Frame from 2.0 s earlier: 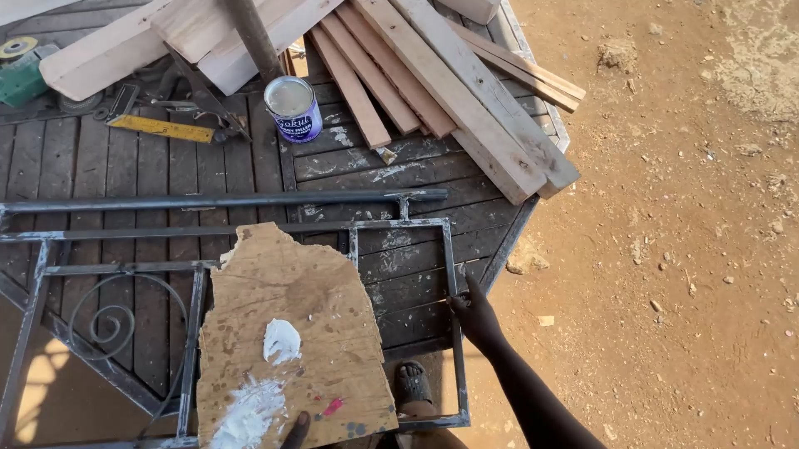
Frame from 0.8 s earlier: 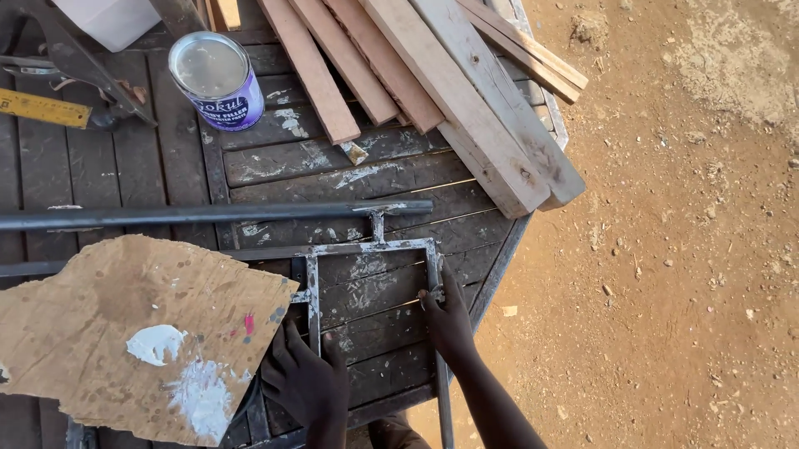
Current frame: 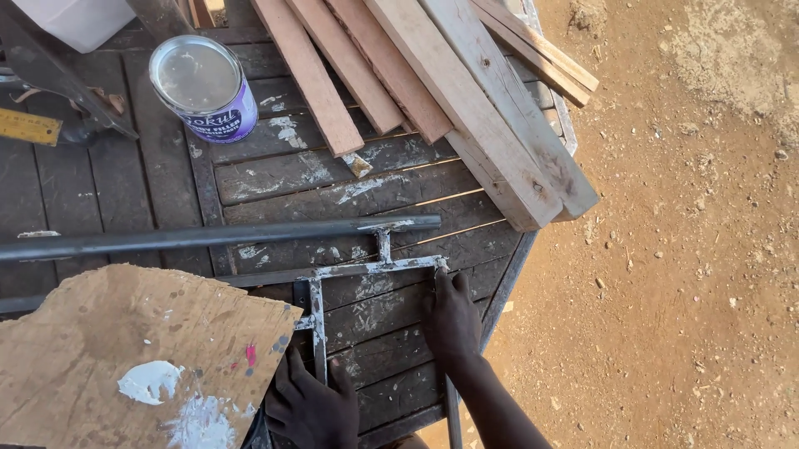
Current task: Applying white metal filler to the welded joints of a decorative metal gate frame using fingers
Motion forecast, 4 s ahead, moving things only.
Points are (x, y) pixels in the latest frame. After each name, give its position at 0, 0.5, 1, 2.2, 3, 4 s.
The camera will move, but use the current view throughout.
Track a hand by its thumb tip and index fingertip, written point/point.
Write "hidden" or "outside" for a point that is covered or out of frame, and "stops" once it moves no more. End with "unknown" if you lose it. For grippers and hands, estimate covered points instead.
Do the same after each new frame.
right hand: (431, 296)/(437, 275) (430, 291)/(443, 277) (440, 277)/(439, 273) (446, 283)/(443, 256) (439, 295)/(434, 259) (455, 271)/(460, 263)

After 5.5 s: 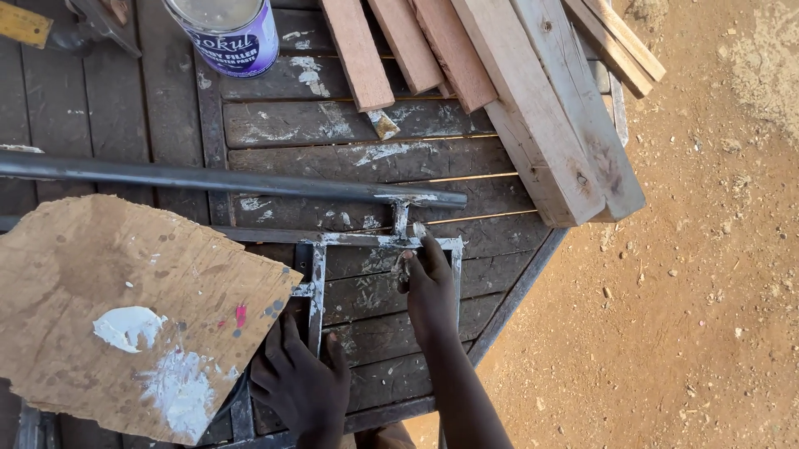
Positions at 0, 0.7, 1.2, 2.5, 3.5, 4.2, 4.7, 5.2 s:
small filler-smeared scraper: (403, 268) (402, 252) (402, 241) hidden hidden hidden hidden hidden
right hand: (409, 255)/(410, 240) (401, 224)/(412, 226) (402, 213)/(414, 220) (373, 241)/(398, 209) (375, 242)/(404, 208) (396, 239)/(412, 221) (387, 244)/(399, 200) (384, 241)/(415, 201)

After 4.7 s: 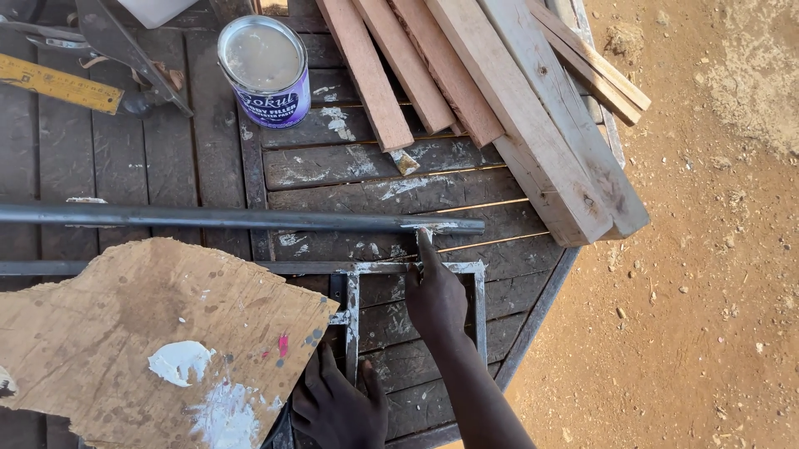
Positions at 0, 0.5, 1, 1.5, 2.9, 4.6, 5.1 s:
left hand: (365, 361)/(321, 346) (365, 361)/(322, 348) (365, 361)/(321, 346) (363, 363)/(322, 347) outside outside outside
right hand: (415, 271)/(423, 230) (412, 268)/(438, 230) (410, 268)/(434, 229) (422, 306)/(428, 262) outside/(230, 434) outside outside

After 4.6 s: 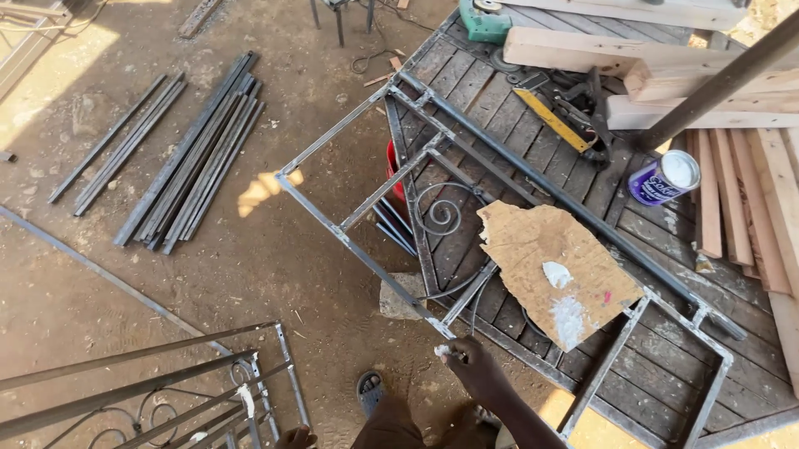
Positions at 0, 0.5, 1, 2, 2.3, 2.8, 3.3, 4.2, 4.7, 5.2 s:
small filler-smeared scraper: (448, 353) (409, 298) hidden hidden hidden hidden hidden hidden hidden (324, 212)
left hand: (307, 416)/(317, 431) (287, 400)/(297, 407) (340, 303)/(347, 313) (361, 253)/(361, 263) (362, 253)/(359, 265) (358, 250)/(360, 261) (362, 255)/(360, 265) (363, 255)/(362, 265) (365, 260)/(362, 266) (361, 252)/(359, 263)
right hand: (444, 356)/(443, 351) (402, 305)/(403, 286) (355, 249)/(336, 224) (344, 233)/(330, 233) (349, 238)/(334, 212) (348, 239)/(321, 226) (354, 231)/(337, 204) (352, 236)/(335, 214) (336, 244)/(316, 228) (329, 215)/(326, 192)

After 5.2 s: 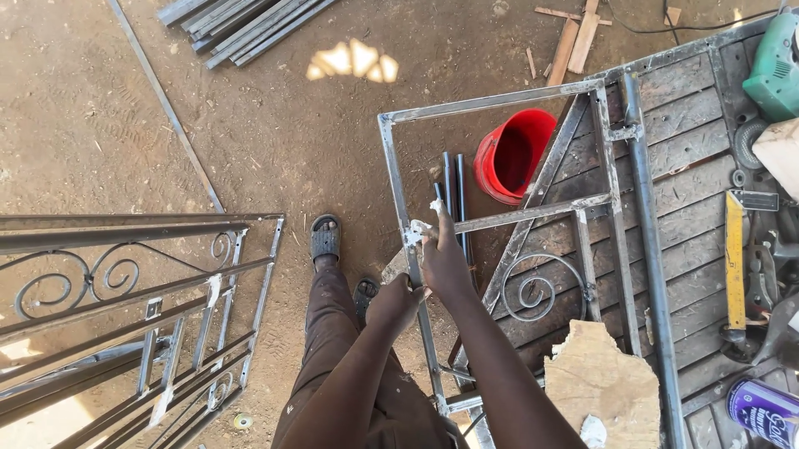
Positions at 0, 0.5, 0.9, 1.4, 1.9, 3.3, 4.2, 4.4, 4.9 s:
small filler-smeared scraper: (421, 229) (411, 247) (402, 261) (481, 268) (494, 283) (582, 141) hidden hidden hidden
left hand: (426, 291)/(414, 289) (423, 292)/(410, 287) (411, 296)/(400, 290) (427, 286)/(408, 302) (426, 287)/(409, 294) (557, 89)/(528, 103) (563, 93)/(528, 105) stops
right hand: (426, 242)/(438, 201) (429, 260)/(423, 223) (416, 278)/(410, 236) (481, 276)/(502, 256) (484, 286)/(502, 269) (578, 133)/(599, 135) (585, 82)/(627, 66) (584, 82)/(622, 59) (590, 73)/(639, 67)

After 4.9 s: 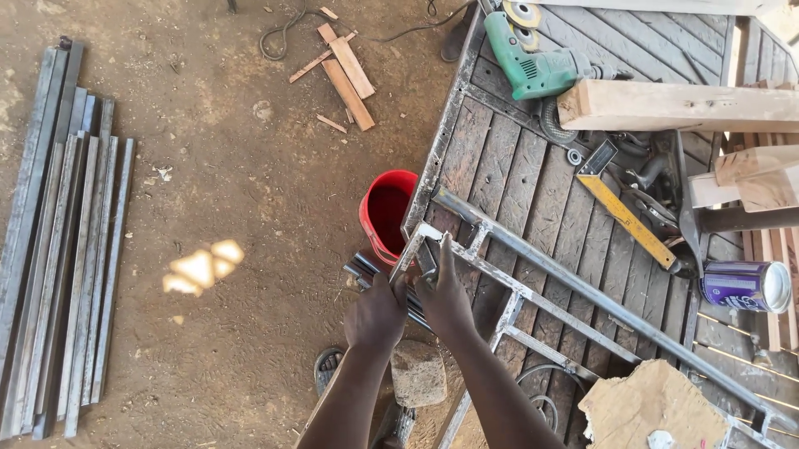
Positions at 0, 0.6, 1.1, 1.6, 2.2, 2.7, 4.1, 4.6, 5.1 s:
small filler-smeared scraper: hidden hidden hidden hidden outside hidden (578, 427) (480, 286) (448, 245)
left hand: (408, 275)/(392, 296) (405, 277)/(392, 295) (410, 279)/(394, 295) (383, 282)/(363, 290) outside outside/(607, 439) outside/(407, 440) (392, 290)/(371, 285) (396, 296)/(376, 302)
right hand: (419, 286)/(447, 230) (417, 272)/(404, 223) (415, 285)/(391, 239) outside outside outside (580, 437)/(578, 448) (472, 295)/(474, 281) (441, 255)/(452, 249)

